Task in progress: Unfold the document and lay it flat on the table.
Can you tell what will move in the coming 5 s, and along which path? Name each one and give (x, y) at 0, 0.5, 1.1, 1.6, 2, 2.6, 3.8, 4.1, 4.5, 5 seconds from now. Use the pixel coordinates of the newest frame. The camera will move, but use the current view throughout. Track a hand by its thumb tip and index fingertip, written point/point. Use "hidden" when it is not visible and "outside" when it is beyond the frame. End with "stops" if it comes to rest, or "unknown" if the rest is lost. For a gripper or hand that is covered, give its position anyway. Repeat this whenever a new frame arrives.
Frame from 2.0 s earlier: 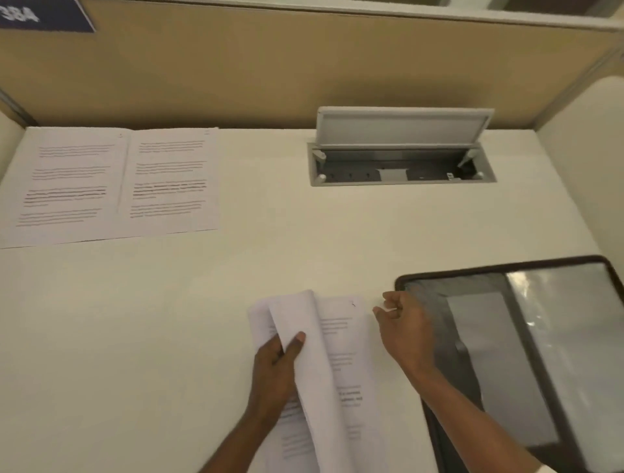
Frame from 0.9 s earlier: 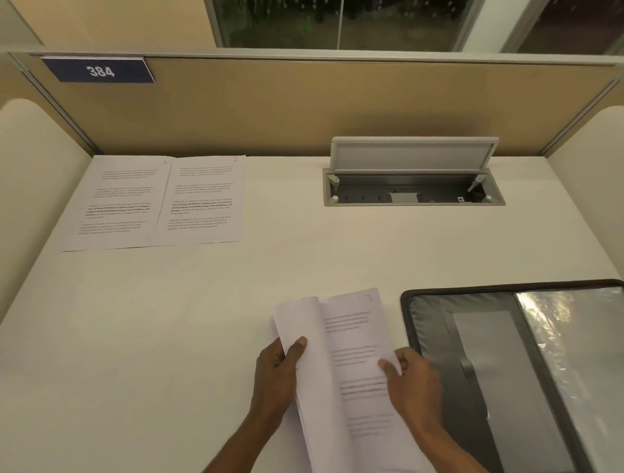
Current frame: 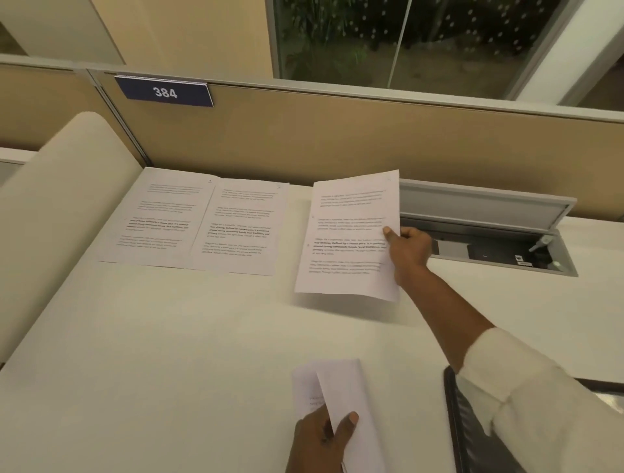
stack of printed papers: (343, 419) (342, 414) (341, 407) (353, 470) outside outside outside outside stops
printed sheet numbered 3: (351, 237) (325, 231) stops
right hand: (385, 228)/(390, 234) (354, 223)/(359, 229) (352, 218)/(358, 234) (372, 348)/(380, 358) (385, 448)/(400, 424) (419, 444)/(419, 434) (412, 440)/(406, 442) (421, 427)/(419, 456) (410, 446)/(426, 428) (413, 440)/(405, 450)

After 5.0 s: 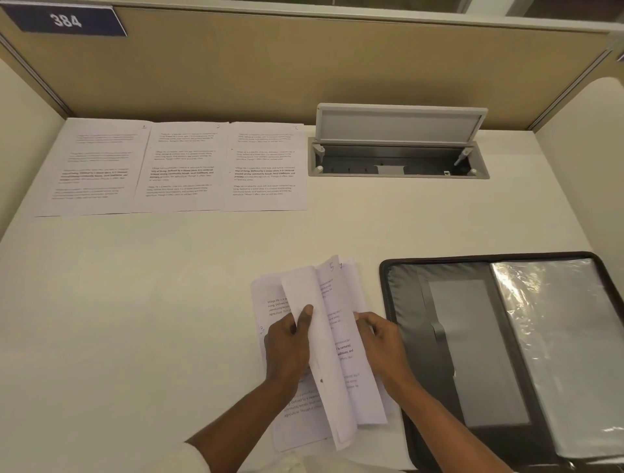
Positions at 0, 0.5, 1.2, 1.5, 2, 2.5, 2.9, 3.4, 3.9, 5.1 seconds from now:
left hand: (307, 307)/(314, 326) (316, 311)/(314, 303) (328, 302)/(307, 326) (310, 301)/(301, 330) (322, 318)/(311, 313) (294, 299)/(315, 310) (321, 319)/(306, 314) (315, 306)/(309, 315) (310, 302)/(321, 309) (324, 308)/(319, 324)
right hand: (352, 316)/(347, 325) (349, 322)/(348, 328) (358, 315)/(353, 319) (361, 310)/(366, 336) (351, 328)/(366, 309) (355, 318)/(353, 333) (363, 312)/(372, 343) (365, 310)/(366, 339) (361, 314)/(365, 338) (346, 328)/(348, 322)

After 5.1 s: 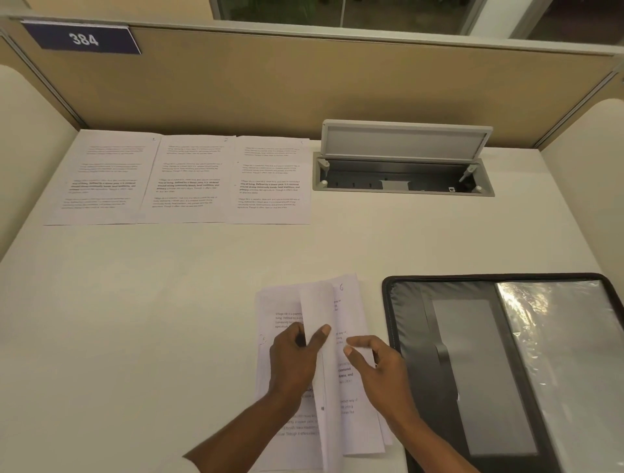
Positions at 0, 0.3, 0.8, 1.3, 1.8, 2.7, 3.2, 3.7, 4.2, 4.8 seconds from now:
stack of printed papers: (320, 374) (321, 374) (320, 376) (316, 376) (315, 375) (314, 374) stops
left hand: (325, 326)/(319, 341) (321, 323)/(319, 330) (310, 325)/(314, 329) (311, 323)/(307, 336) (321, 330)/(325, 332) (313, 328)/(295, 323) (325, 321)/(323, 330) (311, 334)/(325, 332) (328, 334)/(321, 332) (320, 330)/(324, 326)
right hand: (347, 347)/(349, 340) (346, 353)/(345, 346) (359, 341)/(357, 360) (347, 357)/(353, 350) (337, 359)/(358, 344) (351, 350)/(359, 344) (339, 355)/(328, 343) (363, 349)/(359, 334) (349, 355)/(352, 338) (358, 347)/(359, 333)

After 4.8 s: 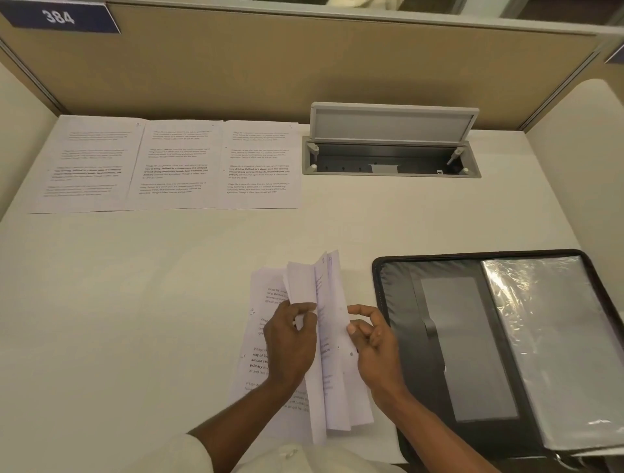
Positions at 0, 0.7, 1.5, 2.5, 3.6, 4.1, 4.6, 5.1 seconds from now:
stack of printed papers: (302, 351) (300, 350) (292, 329) (291, 323) (292, 353) (288, 354) (291, 343) (296, 333)
printed sheet numbered 4: hidden (344, 346) (341, 329) (341, 329) (338, 344) (338, 343) (362, 282) (371, 175)
grey socket box lid: (393, 122) (393, 122) (393, 122) (387, 140) (392, 138) stops
left hand: (312, 309)/(316, 305) (311, 314)/(315, 314) (311, 316)/(307, 318) (309, 318)/(305, 318) (303, 317)/(301, 318) (302, 316)/(297, 319) (296, 306)/(296, 306) (302, 307)/(301, 306)
right hand: (349, 324)/(350, 310) (352, 324)/(364, 317) (367, 172)/(372, 158) (363, 156)/(360, 148) (347, 309)/(371, 298) (344, 322)/(362, 334) (392, 260)/(401, 265) (397, 162)/(403, 167)

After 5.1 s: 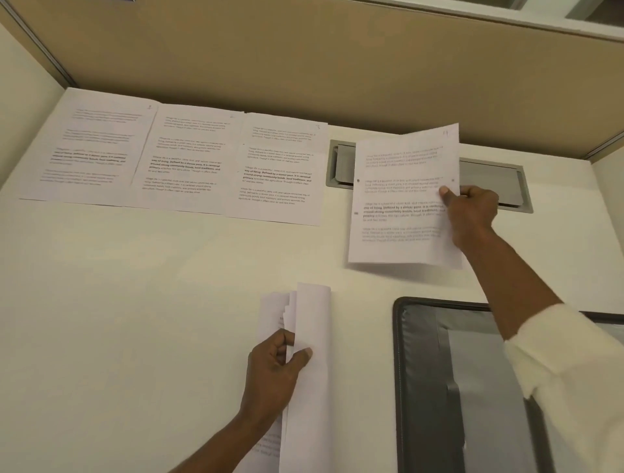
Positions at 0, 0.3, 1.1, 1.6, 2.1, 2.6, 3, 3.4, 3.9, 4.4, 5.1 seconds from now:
stack of printed papers: (297, 382) (300, 376) (300, 372) (300, 373) (299, 381) (311, 393) (316, 400) (313, 404) (315, 399) stops
printed sheet numbered 4: (406, 198) (378, 180) (366, 179) stops
left hand: (307, 351)/(306, 350) (306, 351)/(307, 351) (308, 349)/(304, 351) (311, 348)/(307, 349) (293, 324)/(313, 350) (318, 354)/(305, 350) (310, 341)/(310, 356) (309, 339)/(304, 362) (331, 347)/(320, 360) (343, 348)/(323, 349) (315, 348)/(312, 346)
right hand: (440, 188)/(445, 194) (410, 171)/(420, 177) (400, 164)/(417, 171) (401, 185)/(422, 181) (395, 198)/(413, 190) (369, 328)/(387, 309) (362, 350)/(356, 358) (364, 344)/(376, 376) (350, 355)/(375, 378) (348, 356)/(356, 379) (353, 358)/(374, 320)

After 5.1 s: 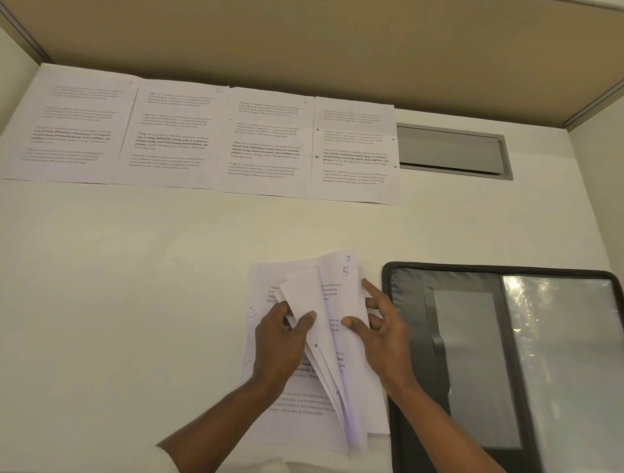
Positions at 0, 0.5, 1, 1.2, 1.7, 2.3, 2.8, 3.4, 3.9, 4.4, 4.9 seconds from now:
stack of printed papers: (307, 355) (305, 356) (307, 355) (313, 350) (315, 335) (314, 324) (314, 335) (308, 350) (308, 352) (309, 356) (292, 355)
printed sheet numbered 5: (346, 351) (342, 352) (382, 288) (433, 230) (454, 161) (441, 157) stops
printed sheet numbered 6: hidden (345, 353) (345, 353) (345, 353) (345, 353) (345, 353) (345, 353) (344, 358) (345, 356) (345, 355) (353, 335)
left hand: (310, 311)/(307, 309) (307, 312)/(306, 304) (299, 312)/(301, 298) (300, 315)/(303, 299) (299, 313)/(302, 301) (298, 313)/(304, 301) (301, 308)/(305, 299) (297, 310)/(302, 300) (298, 309)/(302, 299) (298, 312)/(302, 300) (289, 309)/(293, 298)
right hand: (346, 317)/(365, 282) (339, 320)/(357, 319) (425, 256)/(433, 265) (474, 203)/(482, 214) (492, 136)/(494, 144) (474, 134)/(477, 140) (457, 162)/(467, 161) (356, 291)/(375, 286) (352, 299)/(374, 288) (353, 300)/(361, 310) (398, 286)/(407, 292)

